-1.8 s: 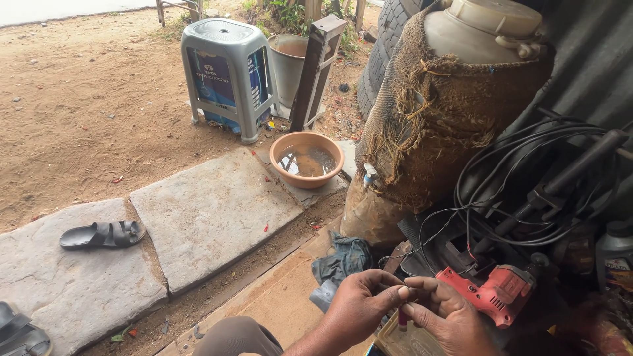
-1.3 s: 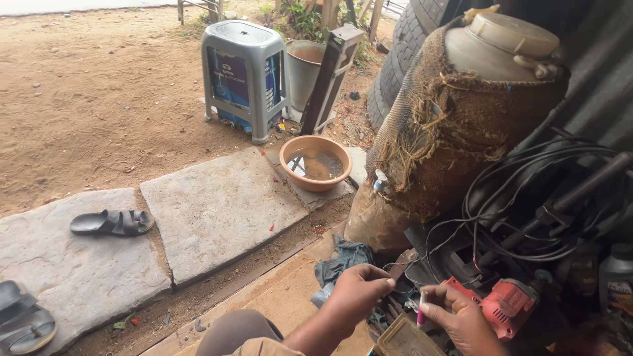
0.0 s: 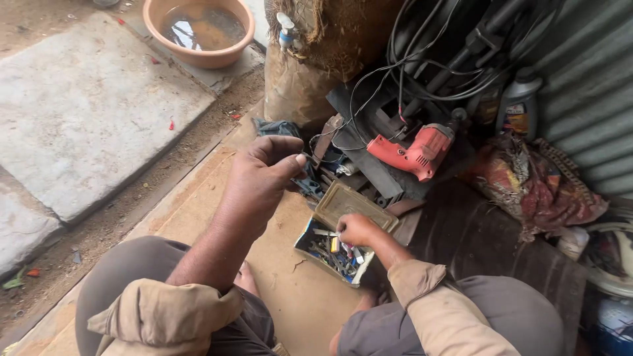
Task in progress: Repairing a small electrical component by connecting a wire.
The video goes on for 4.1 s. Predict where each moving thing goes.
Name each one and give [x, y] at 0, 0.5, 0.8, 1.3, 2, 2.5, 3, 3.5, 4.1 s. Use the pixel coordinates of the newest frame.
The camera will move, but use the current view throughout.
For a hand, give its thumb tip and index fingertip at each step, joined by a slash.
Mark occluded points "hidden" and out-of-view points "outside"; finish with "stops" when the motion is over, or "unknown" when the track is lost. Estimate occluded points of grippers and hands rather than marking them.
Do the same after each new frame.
small bent metal valve stem: [305, 158] [311, 172] [314, 172] [319, 170] [339, 196] [331, 202] stops
small pink-handled tool: [346, 248] [322, 262] hidden hidden hidden hidden hidden hidden hidden
left hand: [302, 158]/[302, 147] [302, 171]/[300, 158] [304, 175]/[304, 167] [308, 179]/[309, 170] [337, 205]/[333, 197] [334, 209]/[331, 199] stops
right hand: [343, 236]/[341, 229] [332, 176]/[324, 164] [326, 193]/[316, 176] [331, 173]/[322, 161] [347, 203]/[343, 191] [339, 208]/[335, 202] stops

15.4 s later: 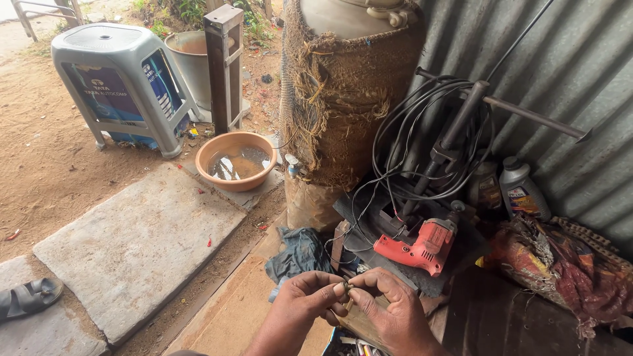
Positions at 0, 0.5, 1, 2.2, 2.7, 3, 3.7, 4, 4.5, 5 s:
left hand: [339, 287]/[343, 289] [344, 290]/[337, 297] [345, 291]/[336, 293] [346, 289]/[340, 290] [346, 288]/[340, 290] [341, 284]/[339, 286] [329, 276]/[338, 279] [332, 279]/[342, 286] [339, 282]/[345, 287] [339, 282]/[344, 291]
right hand: [354, 293]/[352, 288] [354, 297]/[349, 286] [357, 291]/[349, 286] [358, 289]/[350, 287] [359, 290]/[350, 282] [358, 288]/[352, 280] [360, 290]/[352, 278] [363, 288]/[357, 272] [357, 291]/[352, 279] [356, 292]/[353, 280]

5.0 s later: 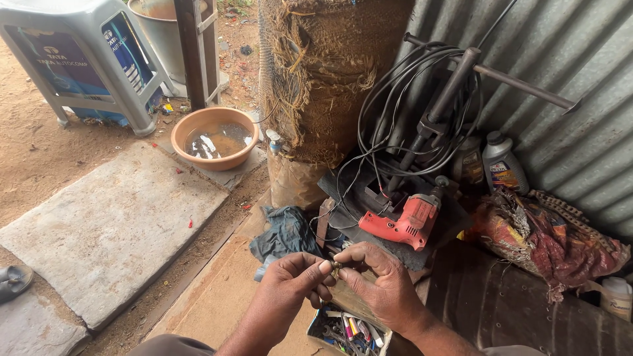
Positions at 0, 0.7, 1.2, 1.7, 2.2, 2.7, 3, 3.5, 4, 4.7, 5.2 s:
small bent metal valve stem: [333, 266] [333, 268] [332, 266] [323, 261] [297, 234] [279, 224] [276, 226] [281, 228] [284, 226] [286, 227] [276, 228]
left hand: [324, 264]/[330, 273] [328, 267]/[332, 271] [327, 266]/[331, 270] [316, 254]/[321, 255] [286, 236]/[296, 227] [268, 226]/[274, 217] [266, 227]/[272, 219] [273, 227]/[280, 222] [275, 226]/[282, 220] [277, 227]/[283, 220] [268, 228]/[276, 223]
right hand: [342, 273]/[338, 262] [342, 274]/[340, 263] [341, 275]/[339, 266] [350, 250]/[343, 250] [364, 303]/[365, 304] [378, 325]/[377, 329] [376, 322]/[374, 326] [367, 343]/[356, 339] [375, 329]/[366, 327] [348, 319]/[336, 308] [352, 322]/[344, 318]

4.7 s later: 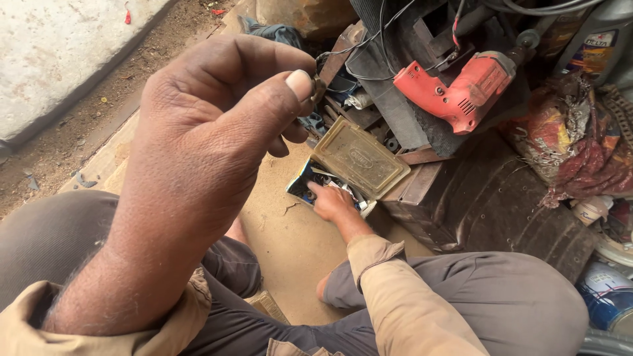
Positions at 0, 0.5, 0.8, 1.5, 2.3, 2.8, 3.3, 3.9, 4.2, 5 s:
small bent metal valve stem: [315, 87] [293, 85] [292, 91] [291, 96] [285, 91] [288, 97] [291, 87] [315, 107] [316, 113] [314, 112]
small silver nut: hidden hidden hidden hidden hidden hidden [308, 146] [367, 104] [349, 109] [341, 108]
left hand: [298, 82]/[306, 67] [276, 81]/[288, 69] [275, 86]/[290, 72] [276, 92]/[288, 81] [271, 89]/[284, 78] [274, 92]/[285, 81] [268, 85]/[283, 78] [281, 114]/[310, 110] [289, 116]/[315, 114] [295, 117]/[318, 115]
right hand: [322, 198]/[309, 184] [325, 201]/[316, 195] [313, 194]/[308, 182] [308, 187]/[303, 179] [317, 194]/[315, 187] [315, 194]/[314, 191] [319, 142]/[316, 137] [377, 117]/[369, 97] [353, 122]/[358, 95] [345, 121]/[344, 103]

